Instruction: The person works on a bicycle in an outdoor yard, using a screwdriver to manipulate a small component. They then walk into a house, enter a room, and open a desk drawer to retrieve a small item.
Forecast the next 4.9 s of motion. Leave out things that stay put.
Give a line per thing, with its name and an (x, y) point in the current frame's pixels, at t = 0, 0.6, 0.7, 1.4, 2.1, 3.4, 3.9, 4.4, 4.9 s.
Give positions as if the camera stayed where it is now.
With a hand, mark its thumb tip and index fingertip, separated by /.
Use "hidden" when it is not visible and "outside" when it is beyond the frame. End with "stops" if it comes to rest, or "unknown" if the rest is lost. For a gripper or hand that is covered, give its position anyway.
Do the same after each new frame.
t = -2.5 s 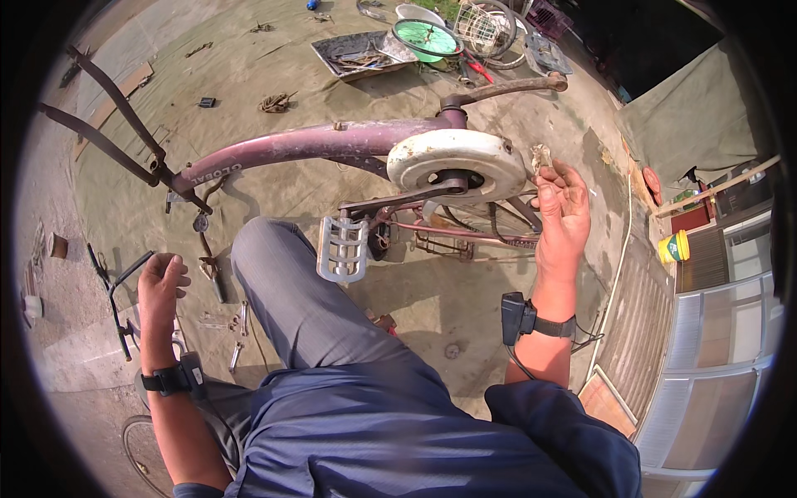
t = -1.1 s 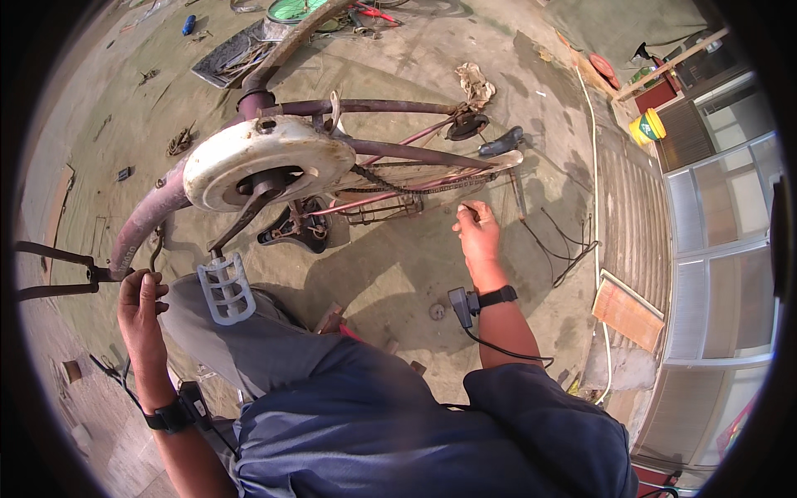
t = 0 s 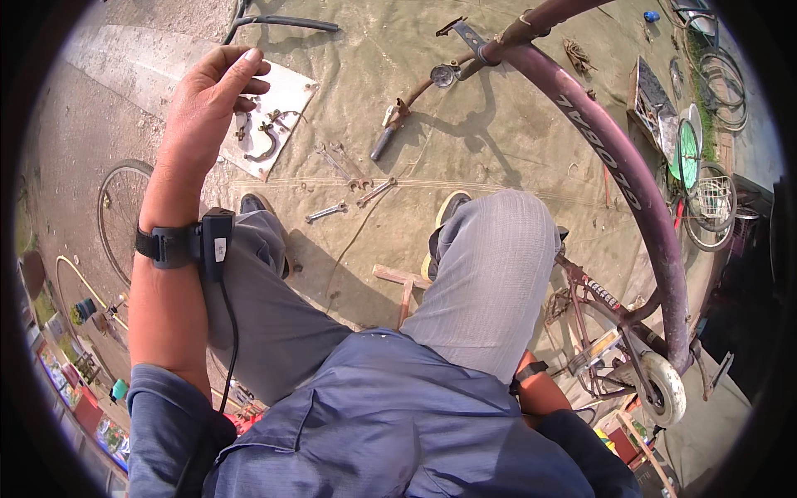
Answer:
folding stool with pink seat: (403, 294) (359, 336) (359, 337) (338, 305) (341, 413) stops
left hand: (254, 52)/(263, 56) (293, 100)/(288, 106) (298, 99)/(292, 103) (291, 136)/(284, 134) (129, 190)/(138, 172) (293, 400)/(297, 394) (268, 393)/(272, 388) (209, 362)/(215, 360) (286, 468)/(297, 464)
right hand: (468, 353)/(465, 338) (420, 390)/(419, 373) (417, 390)/(414, 373) (413, 376)/(415, 356) (501, 341)/(505, 328) (141, 407)/(112, 392) (107, 372)/(92, 361) (103, 217)/(99, 208) (97, 372)/(95, 362)

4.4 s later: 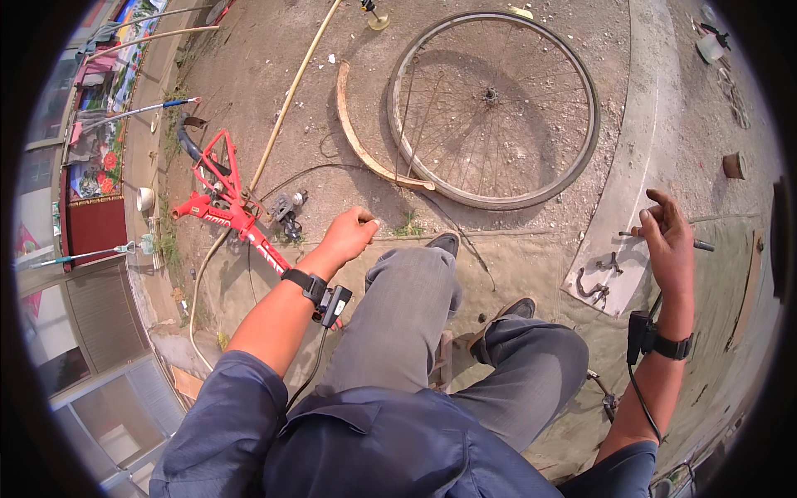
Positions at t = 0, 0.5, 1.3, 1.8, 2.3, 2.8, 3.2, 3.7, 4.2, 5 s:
screwdriver with stars-and-stripes handle: hidden hidden hidden hidden (217, 193) (217, 193) (217, 193) (217, 193) (217, 193) (168, 204)
left hand: (376, 226)/(372, 225) (294, 387)/(297, 387) (192, 392)/(206, 393) (180, 403)/(191, 404) (168, 384)/(176, 385) (127, 316)/(132, 317) (113, 250)/(116, 249) (161, 220)/(167, 212) (210, 196)/(215, 195) (168, 211)/(174, 212)
right hand: (644, 213)/(647, 192) (519, 185)/(514, 150) (170, 146)/(188, 132) (162, 149)/(179, 139) (136, 245)/(146, 233) (133, 248)/(141, 240) (134, 241)/(144, 237) (154, 249)/(161, 250) (165, 243)/(170, 243) (173, 248)/(177, 250)

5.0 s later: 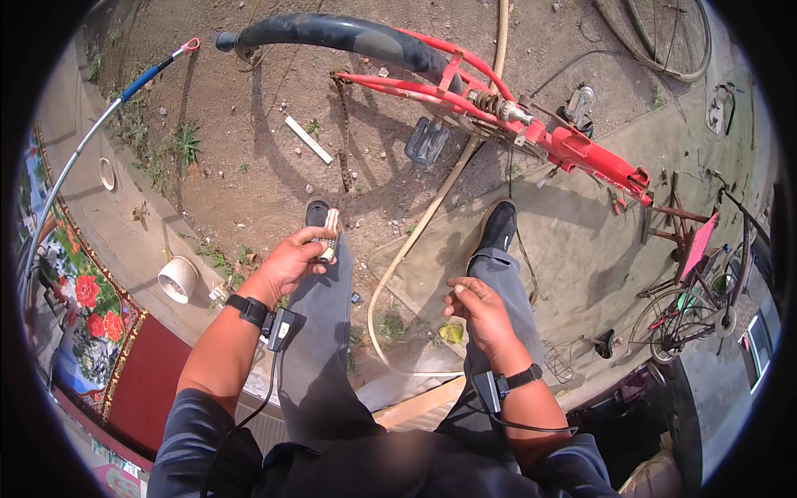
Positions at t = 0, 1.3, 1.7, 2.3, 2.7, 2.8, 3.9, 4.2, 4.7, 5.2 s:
screwdriver with stars-and-stripes handle: (330, 229) outside outside hidden hidden hidden hidden outside hidden hidden
left hand: (324, 244)/(333, 236) outside outside unknown
right hand: (459, 286)/(450, 283) outside outside outside outside outside unknown

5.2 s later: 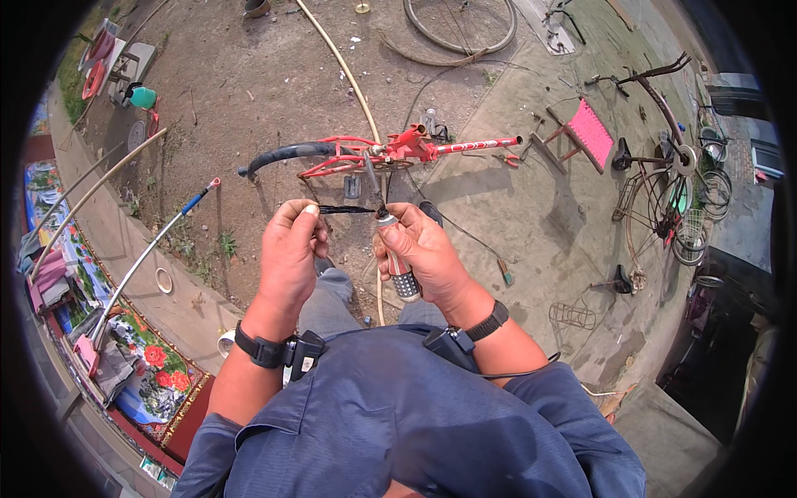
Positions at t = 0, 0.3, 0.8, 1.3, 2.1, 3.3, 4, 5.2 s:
screwdriver with stars-and-stripes handle: (390, 233) (394, 240) (399, 236) (393, 237) (422, 224) (355, 252) (346, 262) (356, 251)
strip of black tape: (346, 209) (347, 209) (383, 215) (379, 222) (283, 212) hidden hidden hidden
left hand: (312, 205)/(317, 206) (308, 202)/(313, 203) (325, 214)/(325, 185) (373, 224)/(371, 219) (275, 200)/(279, 193) (324, 230)/(330, 218) (310, 240)/(318, 239) (315, 247)/(312, 239)
right hand: (387, 229)/(380, 213) (394, 235)/(378, 221) (403, 233)/(388, 219) (386, 247)/(388, 218) (443, 206)/(405, 211) (371, 233)/(345, 243) (355, 256)/(332, 256) (353, 268)/(352, 236)

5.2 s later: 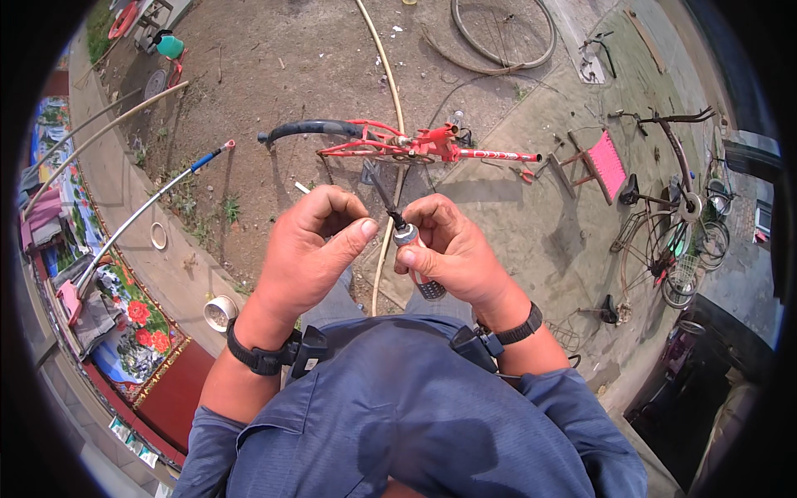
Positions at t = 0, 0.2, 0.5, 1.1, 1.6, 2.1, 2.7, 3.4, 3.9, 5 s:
screwdriver with stars-and-stripes handle: (406, 237) (400, 233) (400, 229) (390, 226) (401, 219) (390, 225) (390, 227) (384, 225) (380, 226) (387, 217)
left hand: (368, 225)/(363, 217) (379, 226)/(376, 213) (373, 216)/(372, 209) (364, 212)/(364, 212) (327, 203)/(326, 210) (367, 224)/(367, 214) (358, 221)/(363, 218) (362, 220)/(356, 225) (358, 227)/(354, 227) (337, 215)/(337, 210)
right hand: (402, 253)/(403, 221) (389, 253)/(401, 221) (393, 246)/(404, 219) (386, 242)/(400, 215) (390, 232)/(410, 206) (386, 239)/(399, 212) (385, 244)/(398, 216) (387, 241)/(393, 214) (378, 241)/(387, 210) (384, 223)/(380, 197)

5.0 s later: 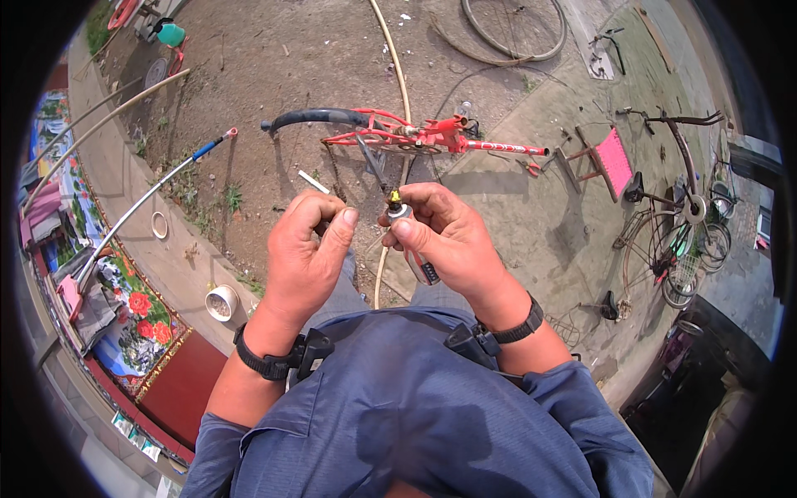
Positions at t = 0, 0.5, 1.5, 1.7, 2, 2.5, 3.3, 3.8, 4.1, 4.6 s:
screwdriver with stars-and-stripes handle: (401, 217) (378, 224) (372, 247) (371, 246) (356, 238) (361, 250) (367, 227) (368, 216) stops
left hand: (348, 214)/(348, 208) (354, 213)/(357, 204) (350, 218)/(356, 212) (346, 216)/(353, 210) (313, 204)/(323, 198) (310, 213)/(329, 191) (345, 224)/(339, 227) (343, 221)/(339, 226) (329, 214)/(331, 215) (340, 212)/(343, 216)
right hand: (398, 224)/(394, 195) (380, 236)/(381, 219) (378, 223)/(374, 230) (376, 218)/(369, 226) (412, 200)/(402, 212) (393, 255)/(358, 266) (383, 260)/(378, 228) (379, 244)/(388, 214) (374, 246)/(382, 216) (377, 238)/(382, 211)

